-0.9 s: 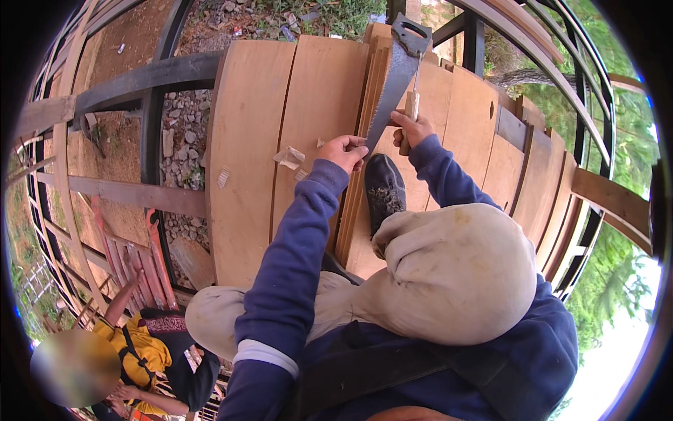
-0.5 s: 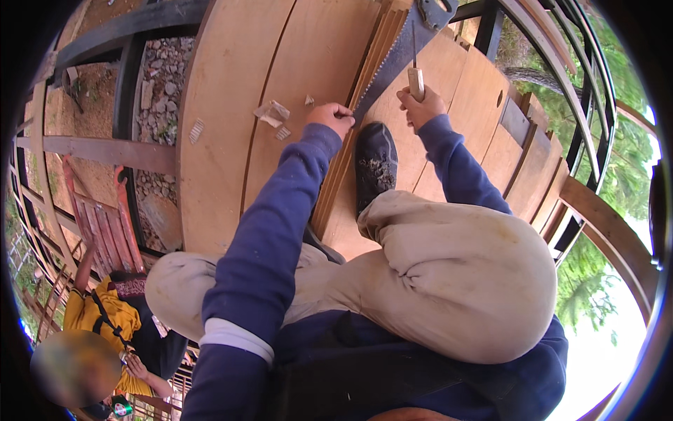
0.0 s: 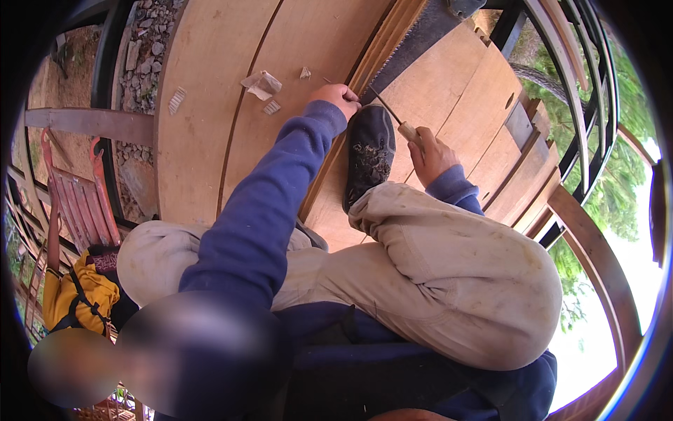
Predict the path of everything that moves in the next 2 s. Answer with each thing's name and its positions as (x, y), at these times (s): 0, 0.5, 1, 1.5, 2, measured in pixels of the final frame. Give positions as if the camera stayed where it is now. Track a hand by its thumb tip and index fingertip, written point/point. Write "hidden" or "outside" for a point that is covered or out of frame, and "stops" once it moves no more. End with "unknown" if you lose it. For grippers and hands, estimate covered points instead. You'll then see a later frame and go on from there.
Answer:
metal file with wooden handle: (401, 124) (402, 124) (389, 108) (431, 140) hidden
hand saw with dark handle: (419, 37) (417, 40) (422, 34) (430, 27) (435, 25)
left hand: (358, 104)/(350, 102) (369, 98)/(352, 101) (371, 98)/(354, 100) (362, 88)/(350, 92) (392, 85)/(377, 84)
right hand: (412, 143)/(419, 133) (411, 139)/(423, 139) (396, 119)/(412, 121) (424, 154)/(436, 160) (422, 34)/(409, 32)

